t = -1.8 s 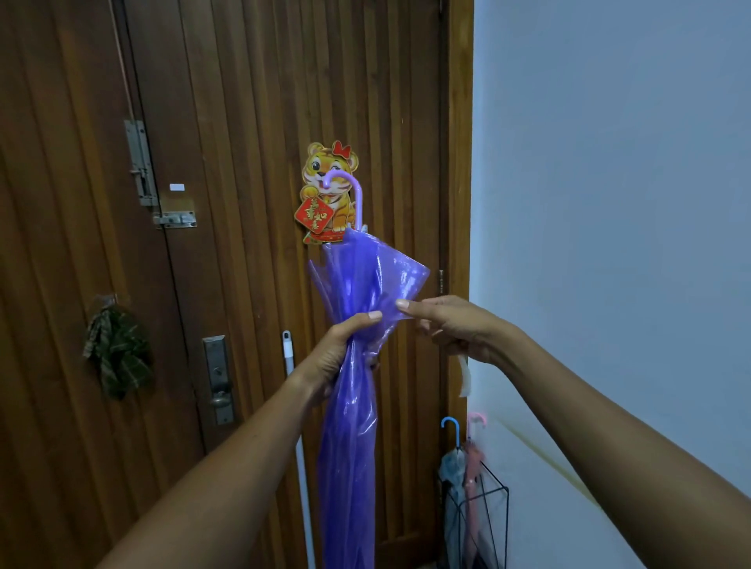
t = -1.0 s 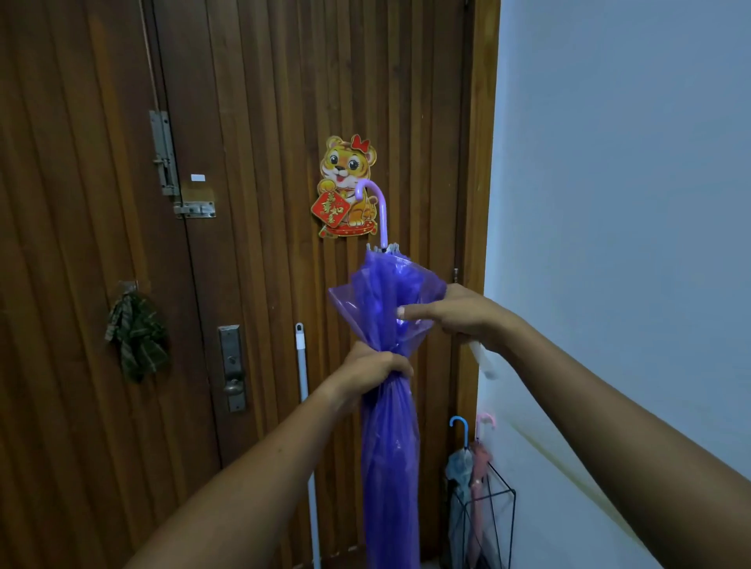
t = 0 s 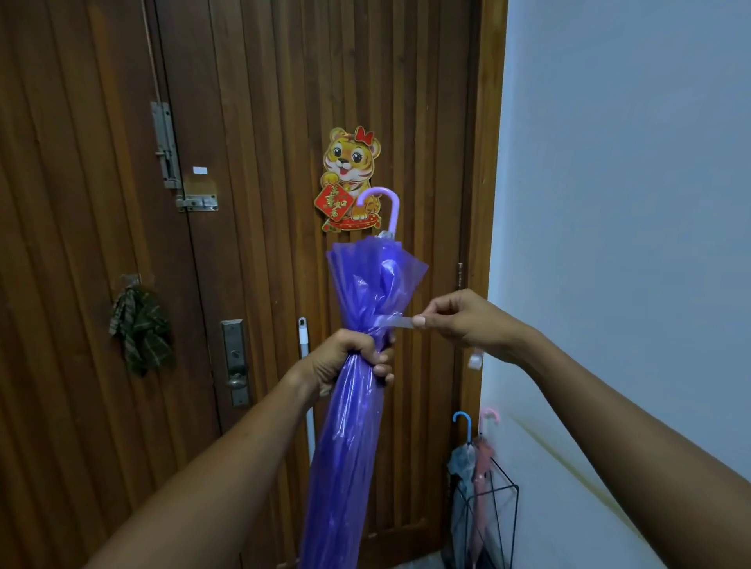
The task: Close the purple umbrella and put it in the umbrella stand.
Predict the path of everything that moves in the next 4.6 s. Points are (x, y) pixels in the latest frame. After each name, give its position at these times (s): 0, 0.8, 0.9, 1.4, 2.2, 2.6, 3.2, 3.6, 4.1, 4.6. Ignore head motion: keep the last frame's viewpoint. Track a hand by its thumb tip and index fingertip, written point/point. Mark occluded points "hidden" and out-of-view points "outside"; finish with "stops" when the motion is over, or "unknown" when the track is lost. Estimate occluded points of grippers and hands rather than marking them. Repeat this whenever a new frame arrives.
purple umbrella: (354, 405) (399, 415) (401, 415) (374, 406) (384, 418) (362, 417) (367, 404) (372, 420) (358, 412) (361, 412)
left hand: (384, 364)/(394, 348) (444, 384)/(410, 345) (431, 366)/(403, 346) (389, 361)/(388, 351) (420, 366)/(396, 346) (382, 366)/(380, 353) (399, 370)/(422, 369) (409, 355)/(398, 335) (395, 363)/(394, 354) (391, 373)/(396, 360)
right hand: (417, 317)/(419, 329) (385, 320)/(400, 295) (374, 318)/(389, 296) (412, 312)/(432, 330) (376, 333)/(399, 330) (393, 322)/(395, 342) (403, 320)/(403, 326) (391, 322)/(396, 328) (403, 331)/(411, 341) (405, 324)/(407, 339)

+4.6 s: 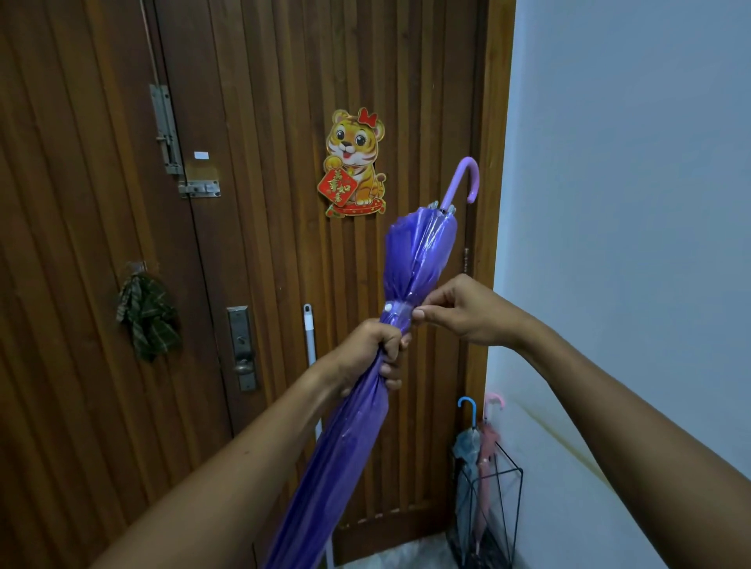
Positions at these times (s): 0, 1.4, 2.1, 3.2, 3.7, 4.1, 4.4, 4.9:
purple umbrella: (366, 397) (381, 382) (380, 391) (390, 383) (406, 392) (436, 395) (454, 395) (493, 401)
left hand: (396, 358)/(402, 344) (421, 356)/(416, 348) (416, 320)/(389, 295) (412, 316)/(409, 288) (428, 329)/(433, 314) (457, 332)/(464, 322) (466, 334)/(480, 325) (490, 337)/(501, 337)
right hand: (410, 309)/(413, 324) (408, 298)/(414, 302) (412, 291)/(406, 290) (416, 297)/(416, 298) (427, 308)/(433, 290) (457, 313)/(458, 290) (470, 315)/(467, 293) (490, 317)/(484, 291)

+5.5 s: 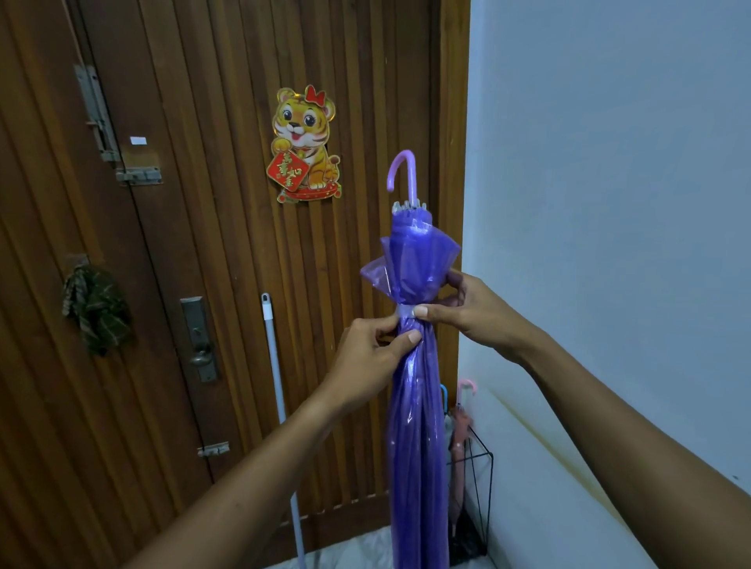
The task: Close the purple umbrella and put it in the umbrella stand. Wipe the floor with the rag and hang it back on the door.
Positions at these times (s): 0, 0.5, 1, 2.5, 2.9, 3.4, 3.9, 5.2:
purple umbrella: (415, 393) (428, 387) (465, 404) (474, 481) stops
green striped rag: (96, 309) (96, 309) (96, 309) (96, 309) (96, 309) (96, 309) (102, 310) (292, 331)
left hand: (414, 329)/(425, 322) (426, 313)/(426, 307) (444, 329)/(447, 323) (437, 419)/(439, 416) (380, 381)/(383, 376) (240, 297)/(242, 287) (81, 276)/(78, 263) (275, 291)/(270, 295)
right hand: (413, 308)/(413, 279) (436, 326)/(441, 303) (454, 324)/(456, 314) (453, 423)/(458, 418) (407, 390)/(410, 381) (273, 306)/(275, 296) (113, 287)/(120, 280) (294, 300)/(293, 297)

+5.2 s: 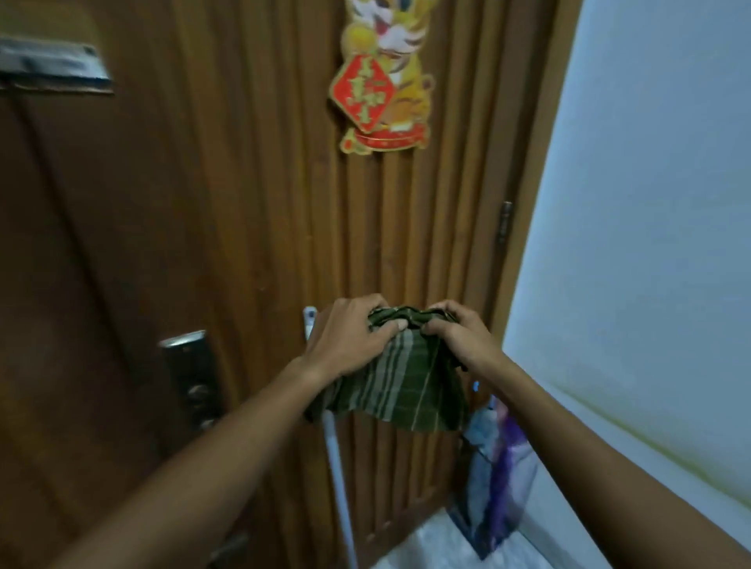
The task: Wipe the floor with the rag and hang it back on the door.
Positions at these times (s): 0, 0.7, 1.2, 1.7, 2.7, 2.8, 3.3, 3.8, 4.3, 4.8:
green striped rag: (399, 373) (670, 438) (579, 559) outside outside outside outside outside outside outside
left hand: (407, 320)/(386, 324) (620, 431)/(612, 422) (551, 545)/(550, 542) outside outside/(507, 562) outside/(505, 561) outside outside outside outside
right hand: (425, 328)/(422, 323) (686, 429)/(689, 437) (611, 565)/(606, 564) outside outside/(524, 550) (515, 568)/(519, 544) outside/(506, 561) outside outside outside

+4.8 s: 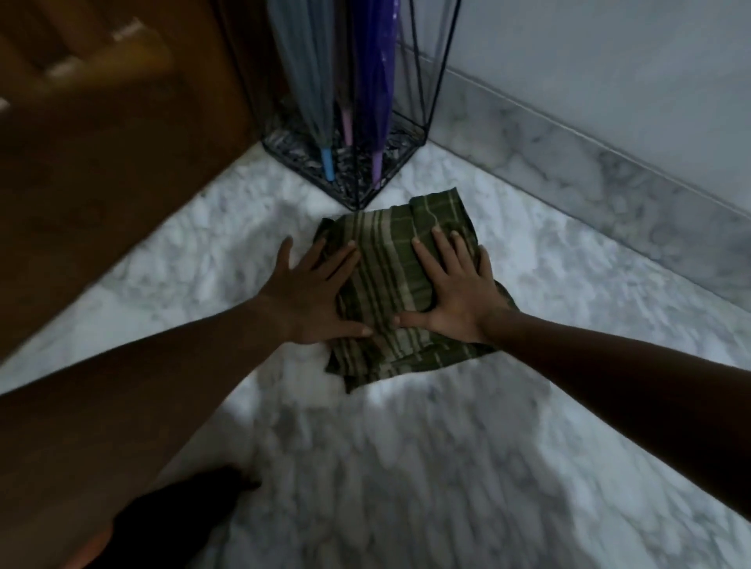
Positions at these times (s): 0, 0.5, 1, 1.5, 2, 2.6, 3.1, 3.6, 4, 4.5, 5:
green striped rag: (393, 290) (254, 279) (207, 271) (314, 308) (474, 302) (528, 378) (377, 326) (334, 288) hidden hidden hidden
left hand: (371, 328)/(356, 245) (232, 316)/(197, 246) (210, 320)/(160, 253) (327, 381)/(275, 283) (475, 376)/(449, 270) (500, 455)/(515, 334) (354, 398)/(347, 288) (295, 282)/(291, 287) unknown
right hand: (393, 316)/(416, 236) (252, 291)/(268, 217) (201, 285)/(203, 210) (329, 329)/(315, 247) (490, 323)/(493, 238) (527, 415)/(539, 308) (381, 362)/(389, 271) (346, 280)/(336, 270) unknown

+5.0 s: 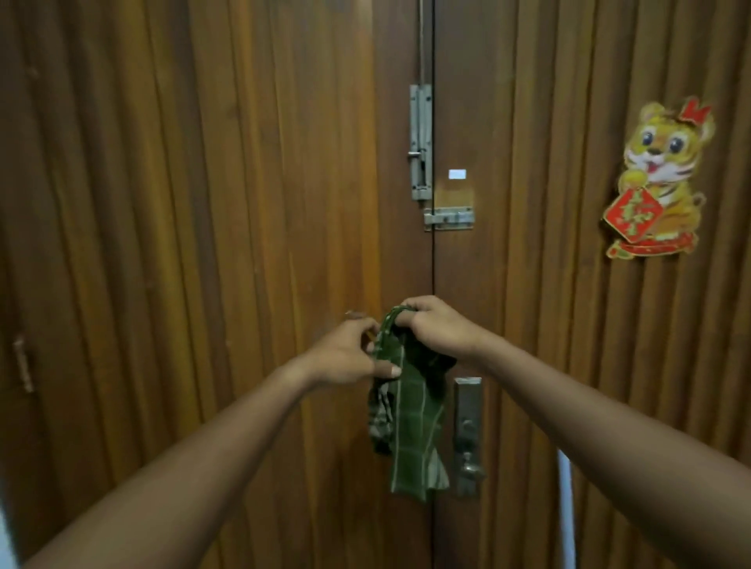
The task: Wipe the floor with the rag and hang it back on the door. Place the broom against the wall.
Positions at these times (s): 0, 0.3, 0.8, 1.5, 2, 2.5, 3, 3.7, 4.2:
green striped rag: (408, 397) (386, 405) (368, 372) (359, 384) (358, 374) (358, 374) (358, 374) hidden hidden
broom with grey handle and orange head: (567, 510) (567, 510) (567, 510) (567, 510) (567, 510) (567, 510) (574, 532) outside outside
left hand: (403, 369)/(395, 346) (338, 351)/(358, 345) (348, 318)/(352, 317) (347, 337)/(349, 330) (378, 436)/(377, 444) (516, 456)/(513, 459) (568, 474)/(561, 484) (642, 528)/(631, 535) outside
right hand: (396, 319)/(394, 331) (364, 321)/(378, 336) (364, 328)/(371, 319) (371, 348)/(367, 335) (420, 419)/(419, 398) (534, 432)/(534, 430) (562, 435)/(568, 440) (635, 491)/(638, 494) outside

